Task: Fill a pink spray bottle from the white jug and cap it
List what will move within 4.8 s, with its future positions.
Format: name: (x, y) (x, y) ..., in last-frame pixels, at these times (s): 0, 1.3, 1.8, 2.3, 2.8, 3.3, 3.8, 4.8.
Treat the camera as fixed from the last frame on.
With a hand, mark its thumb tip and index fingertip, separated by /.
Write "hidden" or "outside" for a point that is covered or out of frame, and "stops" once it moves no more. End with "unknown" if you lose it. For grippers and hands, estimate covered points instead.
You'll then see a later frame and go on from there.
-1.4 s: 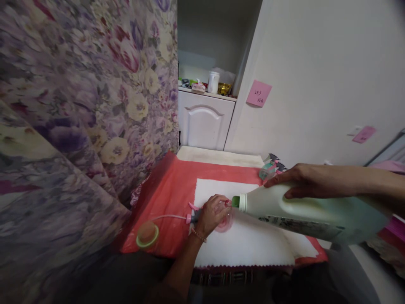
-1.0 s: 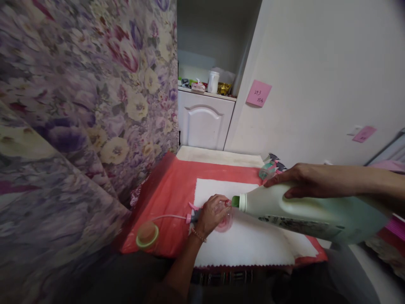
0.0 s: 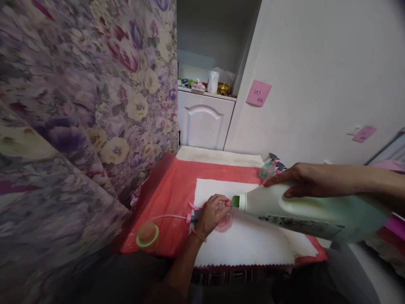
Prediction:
left hand: (230, 208)/(230, 204) (230, 207)/(230, 204) (230, 208)/(230, 204) (230, 208)/(230, 204) (230, 208)/(229, 204) (230, 208)/(230, 204) (230, 207)/(230, 204) (223, 201)/(230, 203)

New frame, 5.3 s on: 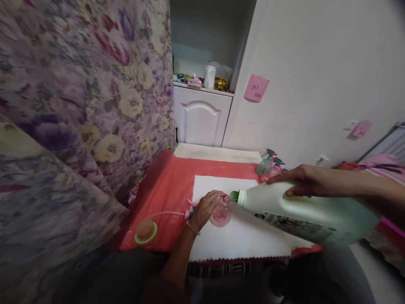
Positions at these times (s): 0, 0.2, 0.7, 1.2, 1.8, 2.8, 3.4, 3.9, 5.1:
white jug with green spout: (304, 209) (289, 198) (265, 182) (242, 175) (244, 175) (244, 175) (240, 172) (238, 172) (239, 168)
grey and pink spray head with tube: (190, 212) (190, 212) (190, 212) (190, 212) (196, 212) (198, 202) (201, 201) (199, 196) (183, 200)
left hand: (219, 197)/(228, 198) (219, 196)/(227, 197) (217, 196)/(225, 195) (213, 196)/(221, 196) (185, 210)/(189, 208) (191, 210)/(197, 204) (197, 211)/(197, 201) (199, 207)/(195, 195) (200, 210)/(187, 206)

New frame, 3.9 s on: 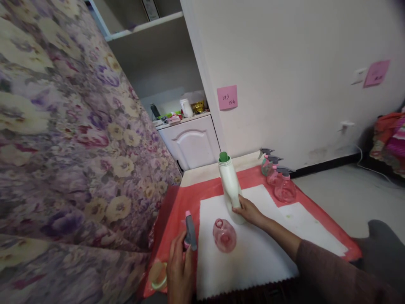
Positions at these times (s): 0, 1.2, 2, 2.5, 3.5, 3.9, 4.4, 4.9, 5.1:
round pink spray bottle: (224, 236) (225, 234) (264, 234) (264, 233) (266, 234) (269, 230) (271, 233) stops
grey and pink spray head with tube: (190, 232) (172, 244) (196, 213) (242, 204) (254, 211) (255, 212) (256, 212) (257, 208) (256, 208)
left hand: (189, 246)/(187, 233) (184, 252)/(179, 247) (218, 217)/(208, 208) (258, 214)/(252, 205) (261, 220)/(262, 214) (262, 221)/(263, 215) (261, 223)/(256, 209) (261, 216)/(260, 215) (266, 215)/(261, 215)
right hand: (234, 210)/(232, 203) (224, 249)/(224, 222) (266, 250)/(260, 218) (265, 249)/(260, 217) (266, 249)/(261, 216) (266, 240)/(264, 212) (261, 224)/(255, 215) (261, 223)/(261, 220) (261, 224)/(261, 220)

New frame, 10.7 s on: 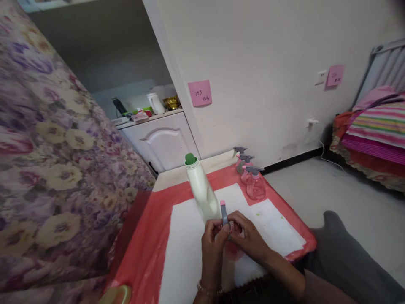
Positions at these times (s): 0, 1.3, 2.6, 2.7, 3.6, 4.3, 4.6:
round pink spray bottle: (232, 247) (231, 250) (231, 245) (230, 244) (233, 244) (235, 241) (235, 238)
left hand: (227, 225)/(226, 225) (226, 227)/(224, 226) (217, 228)/(219, 221) (217, 229)/(219, 223) (221, 235)/(223, 230) (225, 246)/(223, 235) (227, 247)/(223, 235)
right hand: (224, 232)/(224, 228) (224, 234)/(222, 229) (229, 242)/(230, 222) (232, 245)/(233, 224) (230, 249)/(237, 226) (242, 249)/(241, 226) (233, 252)/(239, 221)

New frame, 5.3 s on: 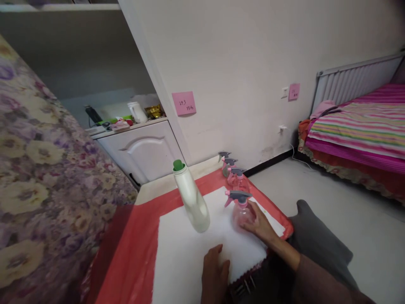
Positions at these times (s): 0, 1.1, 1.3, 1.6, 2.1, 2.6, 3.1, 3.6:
white jug with green spout: (191, 197) (191, 197) (191, 197) (191, 197) (192, 195) (191, 197) (190, 215) (190, 218)
round pink spray bottle: (244, 216) (251, 203) stops
grey and pink spray head with tube: (238, 196) (247, 184) stops
left hand: (225, 261)/(222, 248) (222, 263)/(222, 252) (213, 250)/(212, 244) (195, 228)/(188, 220) (200, 210)/(197, 206) (201, 209)/(197, 206) (198, 230)/(196, 226) (203, 235)/(199, 228)
right hand: (243, 220)/(245, 199) (249, 209)/(252, 190) (249, 209)/(252, 190) (249, 209)/(251, 191) (249, 210)/(252, 191) (251, 209)/(254, 189) (252, 210)/(254, 190) (255, 213)/(259, 193)

